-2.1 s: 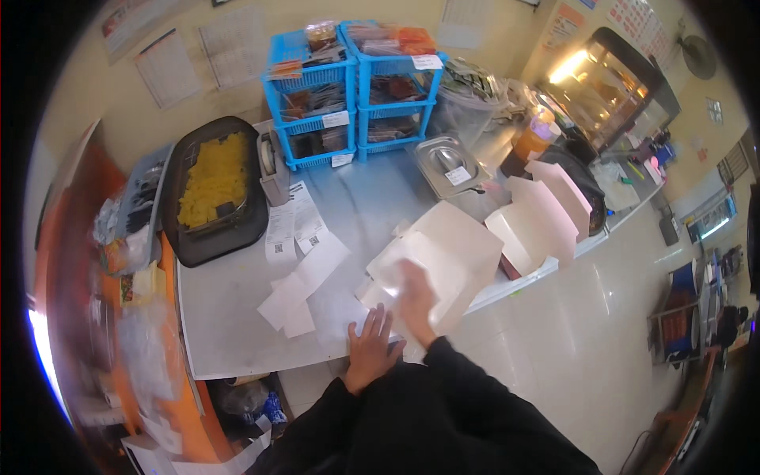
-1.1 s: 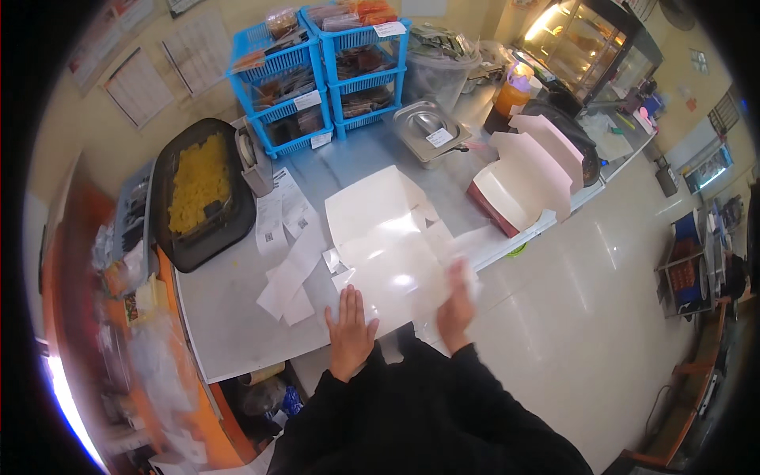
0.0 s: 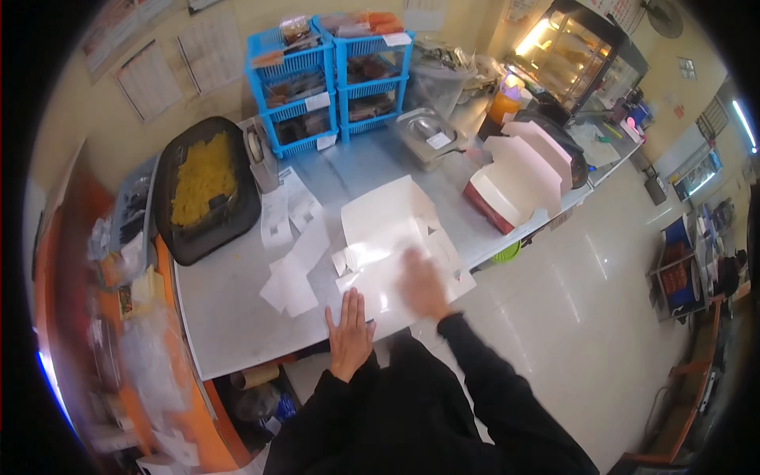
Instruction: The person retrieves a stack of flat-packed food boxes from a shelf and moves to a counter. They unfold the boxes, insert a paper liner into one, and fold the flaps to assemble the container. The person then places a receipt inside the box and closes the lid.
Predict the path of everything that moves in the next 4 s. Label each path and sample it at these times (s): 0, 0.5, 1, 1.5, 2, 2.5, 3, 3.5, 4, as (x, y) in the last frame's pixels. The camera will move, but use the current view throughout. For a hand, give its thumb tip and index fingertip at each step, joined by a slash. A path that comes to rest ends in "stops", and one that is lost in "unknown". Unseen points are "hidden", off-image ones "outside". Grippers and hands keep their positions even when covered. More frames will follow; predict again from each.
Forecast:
red and green food box with white inside: (400, 252) (398, 253) (396, 256) (398, 254) (380, 243) (393, 254) (370, 258) (379, 278) (387, 282)
crumpled white tissue: (412, 255) (373, 257) (466, 233) (361, 261) (334, 287) (367, 256) (359, 270) (379, 252) (347, 268)
left hand: (373, 323)/(358, 297) (371, 327)/(358, 299) (373, 326)/(359, 299) (376, 326)/(361, 300) (369, 327)/(361, 305) (369, 324)/(364, 309) (356, 291)/(331, 266) (372, 307)/(344, 274) (377, 311)/(354, 290)
right hand: (407, 281)/(410, 257) (378, 291)/(383, 265) (462, 254)/(476, 231) (372, 286)/(363, 260) (350, 287)/(334, 283) (373, 251)/(370, 246) (372, 283)/(359, 266) (381, 271)/(378, 268) (355, 267)/(351, 263)

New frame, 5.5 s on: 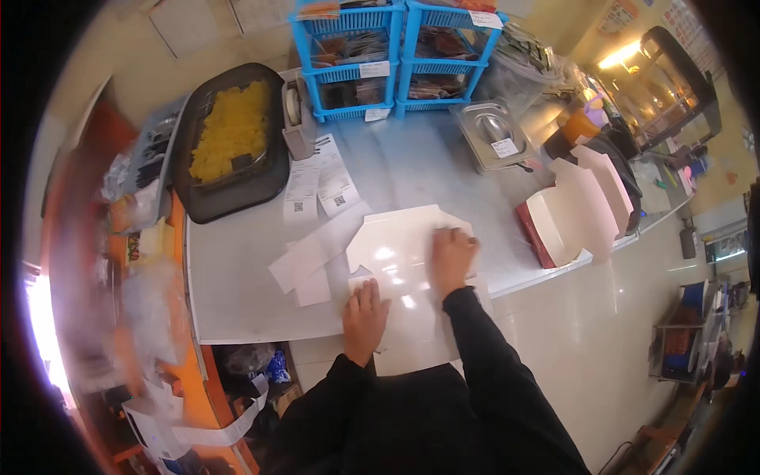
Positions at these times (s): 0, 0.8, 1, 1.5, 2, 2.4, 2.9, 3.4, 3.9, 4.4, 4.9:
red and green food box with white inside: (413, 279) (421, 283) (420, 280) (419, 281) (429, 243) (428, 243) (425, 239) (425, 239) (432, 235) (429, 239) (427, 242)
crumpled white tissue: (444, 235) (359, 286) (353, 288) (388, 315) (377, 263) (382, 281) (426, 270) (490, 278) (472, 282) (445, 270) (506, 245)
left hand: (384, 302)/(370, 283) (386, 310)/(370, 300) (386, 306)/(368, 298) (374, 282)/(377, 279) (374, 245)/(382, 240) (376, 260)/(385, 243) (384, 279)/(384, 241) (386, 280)/(395, 248) (439, 299)/(420, 253) unknown
right hand: (435, 240)/(437, 236) (369, 291)/(359, 285) (364, 295)/(353, 291) (394, 313)/(389, 307) (372, 278)/(369, 273) (389, 281)/(382, 278) (429, 277)/(428, 267) (471, 291)/(473, 278) (470, 289)/(473, 279) (450, 272)/(449, 269) (501, 258)/(496, 249)

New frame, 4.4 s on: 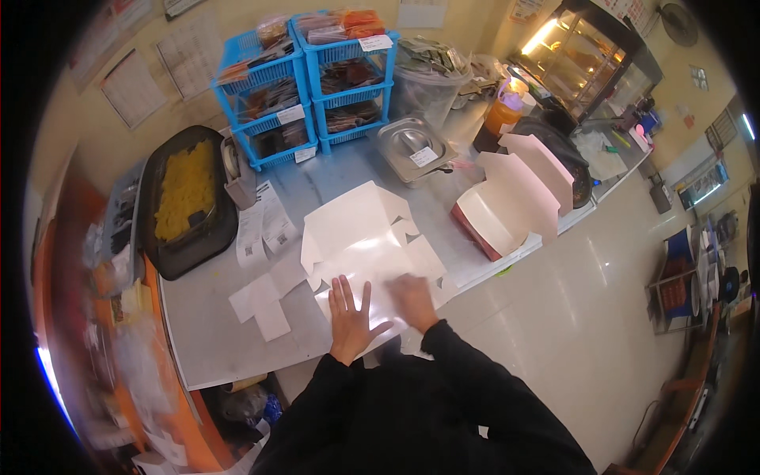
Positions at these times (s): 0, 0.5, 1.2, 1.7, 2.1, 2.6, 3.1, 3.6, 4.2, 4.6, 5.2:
red and green food box with white inside: (372, 259) (370, 263) (370, 261) (369, 263) (367, 261) (367, 262) (355, 263) (357, 260) (367, 269) stops
crumpled white tissue: (392, 285) (443, 247) (411, 250) (429, 247) (400, 239) (413, 229) (450, 231) (458, 239) stops
right hand: (399, 286)/(398, 283) (444, 262)/(437, 254) (424, 267)/(422, 267) (436, 255)/(428, 251) (407, 249)/(401, 242) (426, 230)/(421, 225) (459, 258)/(448, 243) (415, 312)/(404, 310) (419, 325)/(403, 309) (406, 310)/(405, 307) (383, 324)/(377, 322)

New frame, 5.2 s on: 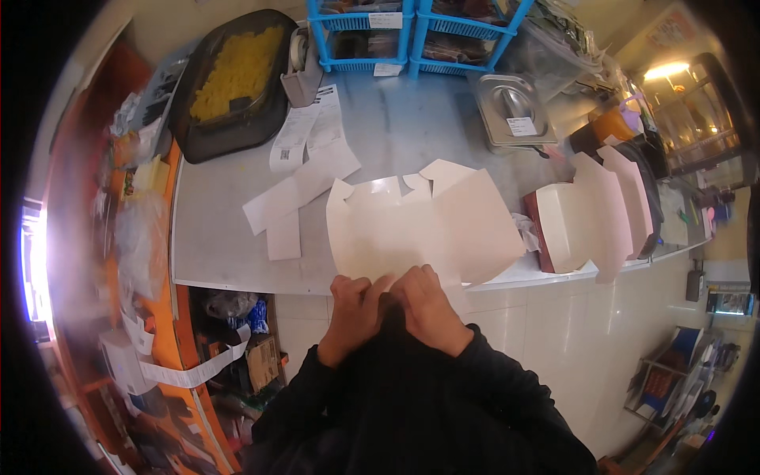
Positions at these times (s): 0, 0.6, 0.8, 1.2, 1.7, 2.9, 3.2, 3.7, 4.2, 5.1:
red and green food box with white inside: (418, 228) (424, 236) (427, 228) (434, 221) (419, 219) (418, 252) (415, 228) (387, 288) (409, 280) (407, 223)
left hand: (386, 296)/(386, 284) (385, 298)/(383, 298) (390, 291)/(386, 292) (402, 264)/(392, 270) (403, 255)/(391, 261) (343, 252)/(339, 245) (319, 257)/(301, 244) (337, 276)/(319, 229) (296, 260)/(296, 245) (289, 276)/(289, 242)
right hand: (406, 292)/(400, 288) (466, 309)/(469, 299) (451, 290)/(450, 290) (461, 257)/(487, 237) (444, 245)/(466, 220) (479, 265)/(488, 253) (493, 260)/(505, 242) (494, 310)/(504, 288) (519, 293)/(535, 269) (500, 241)/(514, 223)

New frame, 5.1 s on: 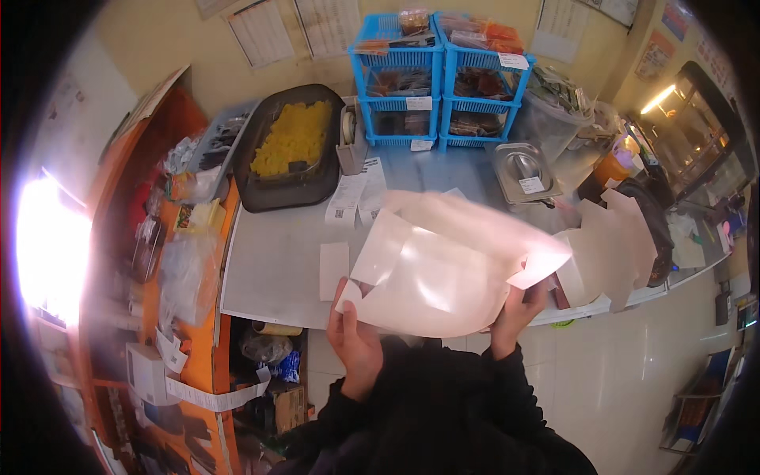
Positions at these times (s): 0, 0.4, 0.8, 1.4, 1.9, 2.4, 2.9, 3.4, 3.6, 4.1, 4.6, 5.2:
red and green food box with white inside: (442, 264) (438, 269) (435, 254) (452, 294) (451, 293) (464, 286) (454, 293) (468, 284) (465, 292) (444, 293) (422, 272) (450, 220)
left hand: (346, 303)/(346, 278) (329, 293)/(339, 273) (332, 294)/(338, 269) (419, 318)/(429, 297) (416, 306)/(418, 290) (424, 318)/(425, 298) (434, 307)/(429, 293) (429, 311)/(428, 292) (427, 318)/(427, 300) (435, 311)/(430, 294) (410, 265)/(413, 259) (432, 240)/(428, 238)
right hand: (516, 276)/(526, 261) (507, 280)/(518, 266) (508, 280)/(506, 266) (472, 317)/(484, 302) (435, 356)/(436, 344) (454, 276)/(459, 265) (452, 321)/(445, 308) (493, 272)/(511, 243) (495, 252)/(497, 236) (464, 303)/(454, 297) (454, 265)/(455, 228) (590, 306)/(600, 308)

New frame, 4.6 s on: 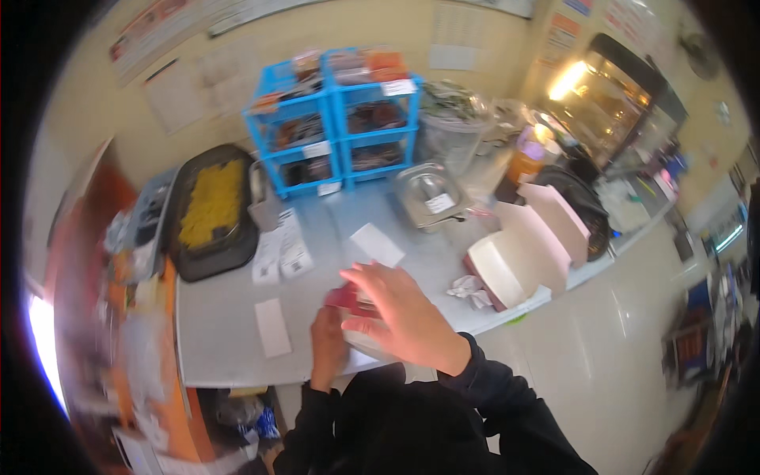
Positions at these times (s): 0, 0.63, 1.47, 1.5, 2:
red and green food box with white inside: (354, 311) (369, 257) stops
red and green food box with white inside: (514, 259) (523, 267) (489, 299) (473, 314) (348, 469)
left hand: (339, 309)/(341, 303) (353, 282)/(349, 281) (408, 336)/(404, 324) (389, 357)/(386, 345) outside
right hand: (368, 307)/(359, 274) (532, 301)/(543, 299) (540, 303)/(539, 299) (522, 311)/(521, 306) (349, 397)/(341, 390)

